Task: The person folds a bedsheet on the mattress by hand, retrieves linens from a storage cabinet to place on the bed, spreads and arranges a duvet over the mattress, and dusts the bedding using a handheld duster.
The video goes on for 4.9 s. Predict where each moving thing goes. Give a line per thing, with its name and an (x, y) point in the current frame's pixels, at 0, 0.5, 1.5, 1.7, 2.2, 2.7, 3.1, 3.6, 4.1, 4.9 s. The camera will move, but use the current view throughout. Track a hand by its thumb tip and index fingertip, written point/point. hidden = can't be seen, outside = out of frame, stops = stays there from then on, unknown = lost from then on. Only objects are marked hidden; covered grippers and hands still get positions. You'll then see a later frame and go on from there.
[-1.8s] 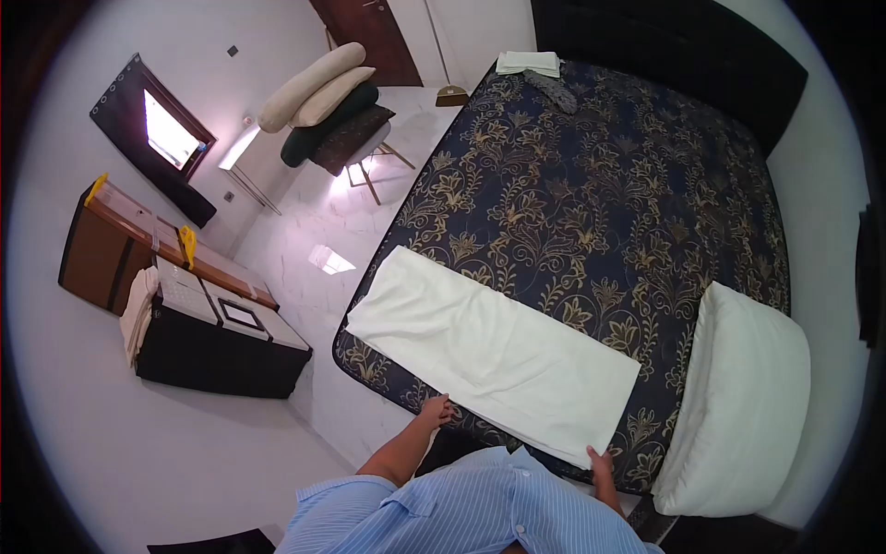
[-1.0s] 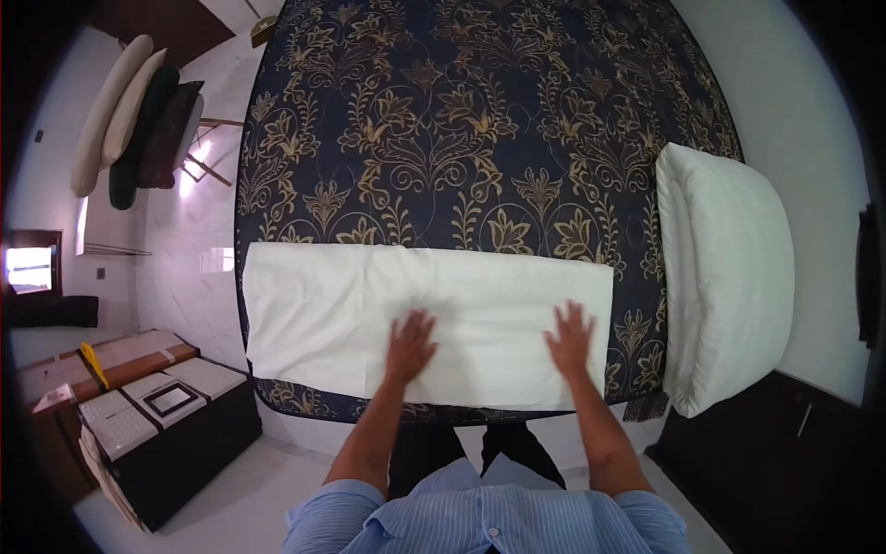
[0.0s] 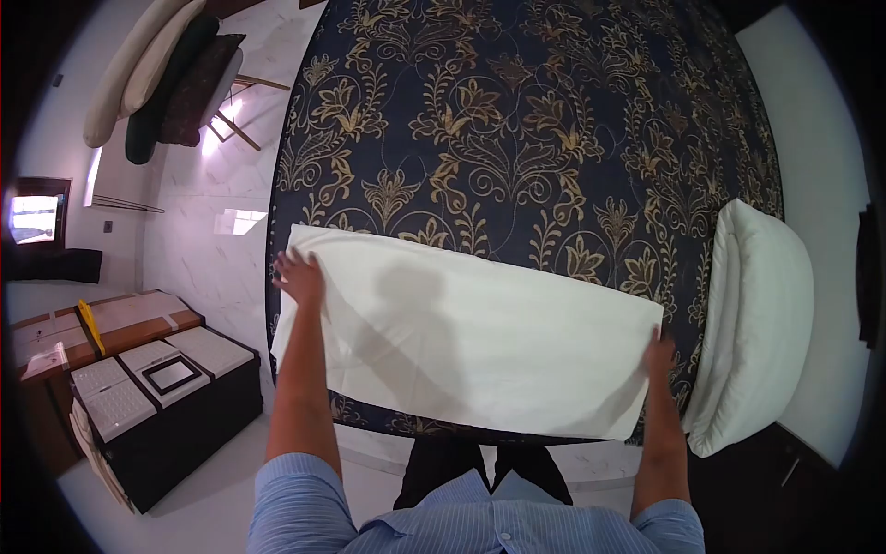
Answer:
white folded bedsheet: (468, 337) (466, 341) (468, 345) (468, 345) (449, 341) (434, 338) (423, 362) (441, 347) (454, 342) (466, 346)
left hand: (311, 257)/(290, 249) (289, 217)/(282, 222) (304, 330)/(283, 323) (381, 353)/(361, 333) (290, 378)/(277, 366) (291, 364)/(286, 362) (266, 370)/(265, 369) (257, 359)/(260, 363) (297, 372)/(314, 369) (315, 374)/(319, 370)
right hand: (657, 327)/(665, 328) (669, 304)/(667, 312) (626, 367)/(642, 350) (520, 393)/(528, 370) (566, 457)/(576, 442) (541, 478)/(549, 468) (537, 463)/(544, 454) (527, 466)/(529, 460) (530, 458)/(536, 449) (526, 453)/(530, 449)

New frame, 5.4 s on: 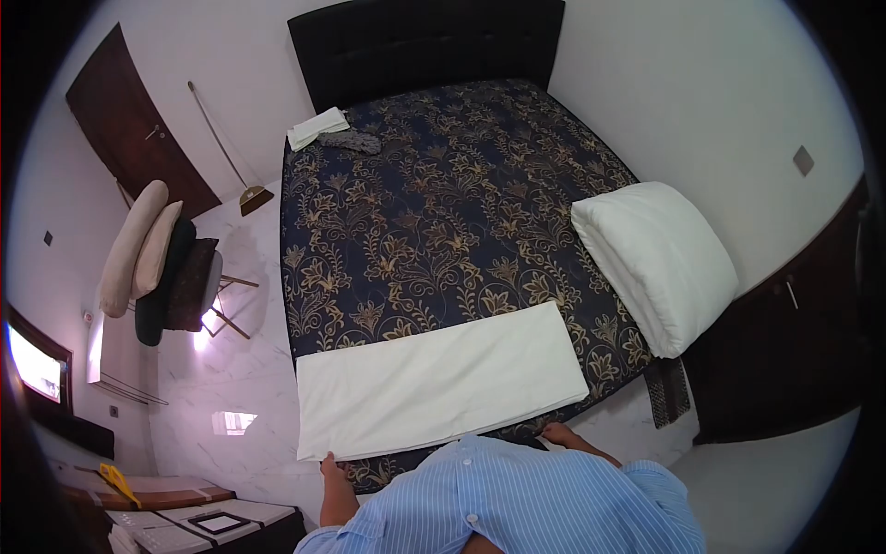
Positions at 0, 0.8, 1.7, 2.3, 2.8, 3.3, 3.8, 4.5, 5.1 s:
white folded bedsheet: (440, 382) (447, 380) (452, 378) (442, 376) (399, 389) (416, 423) (411, 300) (434, 324) (434, 331)
left hand: (327, 453)/(332, 454) (369, 462)/(368, 468) (386, 455)/(380, 458) (424, 418)/(421, 416) (447, 403)/(437, 379) (298, 489)/(345, 465) (304, 231)/(302, 216) (406, 435)/(407, 419) (411, 450)/(404, 449)
right hand: (540, 436)/(543, 435) (577, 393)/(576, 399) (583, 385)/(588, 385) (540, 362)/(550, 350) (456, 385)/(453, 364) (498, 403)/(487, 347) (507, 234)/(510, 210) (530, 418)/(522, 411) (522, 443)/(523, 435)

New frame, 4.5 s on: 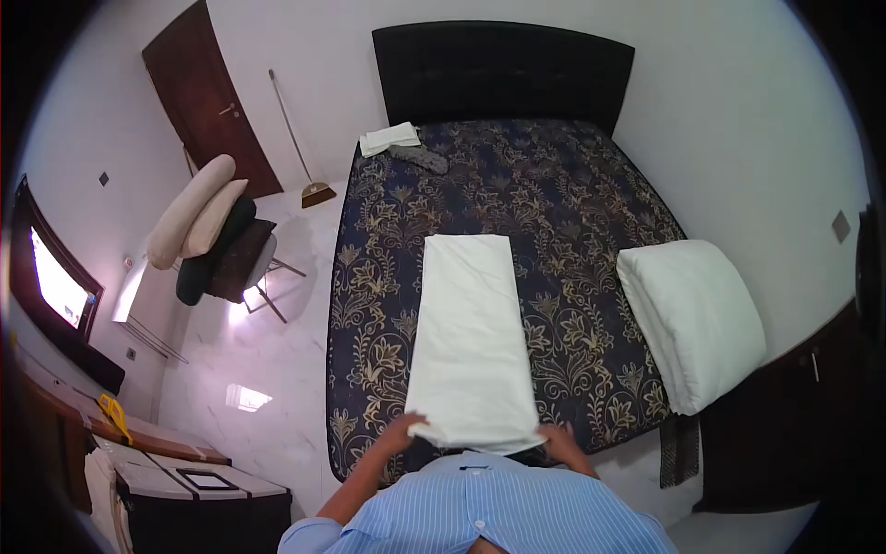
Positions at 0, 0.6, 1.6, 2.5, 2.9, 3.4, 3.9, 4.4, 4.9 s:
white folded bedsheet: (471, 339) (469, 348) (469, 342) (418, 364) (419, 365) (432, 370) (450, 396) (464, 387) (528, 399)
left hand: (421, 435)/(425, 421) (420, 456)/(413, 453) (427, 440)/(421, 446) (406, 458)/(424, 468) (421, 430)/(437, 429) (441, 445)/(454, 444) (468, 524)/(473, 524) (483, 516)/(488, 517) (482, 493)/(481, 498)
right hand: (541, 445)/(535, 437) (528, 471)/(530, 464) (522, 451)/(529, 454) (524, 454)/(527, 452) (571, 464)/(574, 464) (598, 426)/(600, 430) (549, 378)/(548, 382) (534, 348)/(536, 348) (632, 380)/(639, 375)

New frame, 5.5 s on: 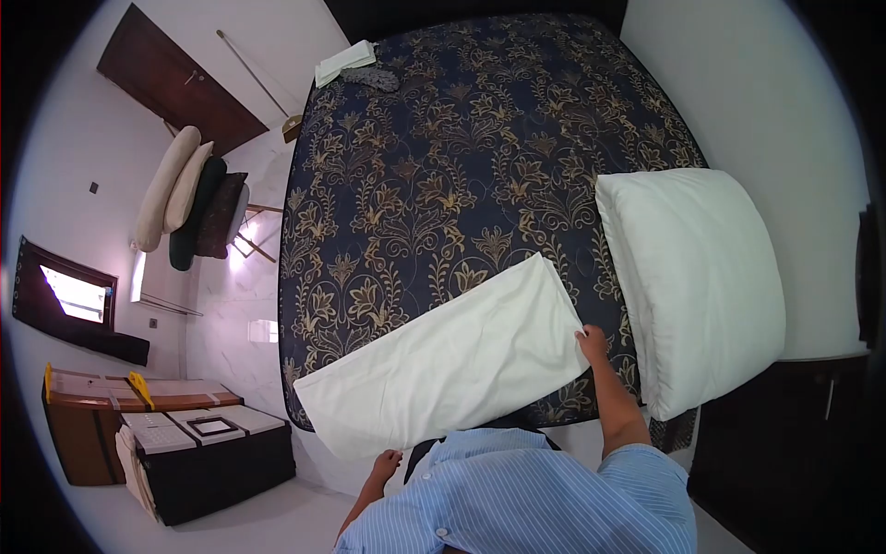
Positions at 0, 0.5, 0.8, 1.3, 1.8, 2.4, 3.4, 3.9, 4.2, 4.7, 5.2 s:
white folded bedsheet: (450, 363) (452, 364) (449, 364) (442, 370) (449, 368) (448, 365) (433, 371) (433, 371) (433, 371) (434, 370) (406, 390)
left hand: (399, 453)/(400, 456) (395, 457)/(396, 459) (395, 454)/(396, 459) (399, 441)/(398, 442) (402, 343)/(397, 332) (387, 334)/(383, 330) (411, 396)/(398, 382) (396, 451)/(396, 452) unknown
right hand: (578, 334)/(585, 329) (592, 345)/(596, 345) (592, 338)/(597, 336) (542, 289)/(542, 285) (536, 275)/(534, 272) (541, 252)/(540, 247) (500, 321)/(495, 320) (585, 299)/(595, 285) unknown

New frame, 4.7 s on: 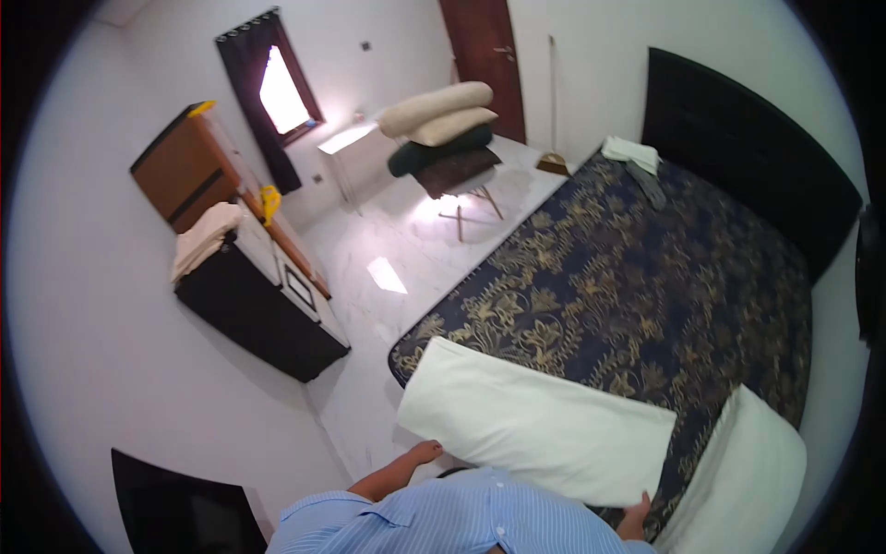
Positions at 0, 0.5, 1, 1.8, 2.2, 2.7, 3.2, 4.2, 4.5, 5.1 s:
white folded bedsheet: (533, 425) (517, 420) (499, 413) (494, 413) (494, 413) (499, 415) (501, 414) (527, 441) (572, 472) (555, 405)
left hand: (444, 453)/(440, 450) (414, 455)/(411, 456) (417, 445)/(415, 448) (418, 453)/(416, 458) (440, 502)/(437, 506) (447, 534)/(445, 538) (520, 500)/(514, 468) (518, 475)/(526, 462) (524, 476)/(533, 460) (504, 403)/(515, 385)
right hand: (646, 490)/(638, 483) (613, 446)/(623, 442) (524, 469)/(533, 456) (564, 470)/(566, 465) (588, 461)/(590, 457) (582, 459)/(572, 467) (564, 452)/(560, 447) (600, 460)/(580, 455) (629, 415)/(606, 403) (687, 369)/(667, 358)

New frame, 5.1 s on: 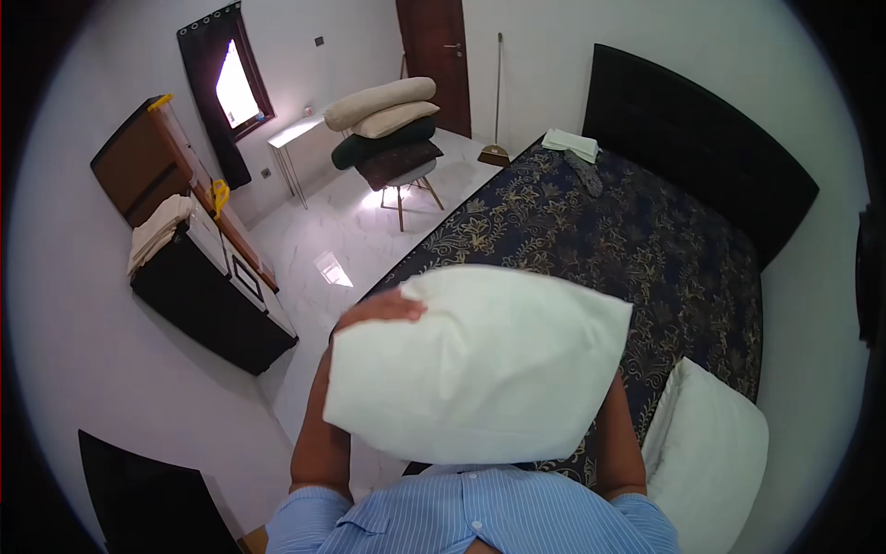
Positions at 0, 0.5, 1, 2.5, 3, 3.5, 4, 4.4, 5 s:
white folded bedsheet: (478, 367) (485, 400) (482, 401) (489, 376) (482, 372) (486, 376) (478, 421) (479, 418) (482, 411)
left hand: (398, 336)/(407, 319) (433, 457)/(436, 448) (424, 458)/(425, 448) (450, 364)/(448, 368) (437, 369)/(438, 375) (436, 381)/(437, 386) (427, 426)/(427, 433) (422, 404)/(417, 401) (432, 360)/(435, 362)
right hand: (602, 324)/(581, 316) (525, 448)/(522, 432) (531, 469)/(530, 448) (528, 363)/(532, 366) (524, 369)/(527, 372) (532, 384)/(529, 387) (527, 441)/(521, 444) (542, 400)/(546, 400) (541, 370)/(546, 367)

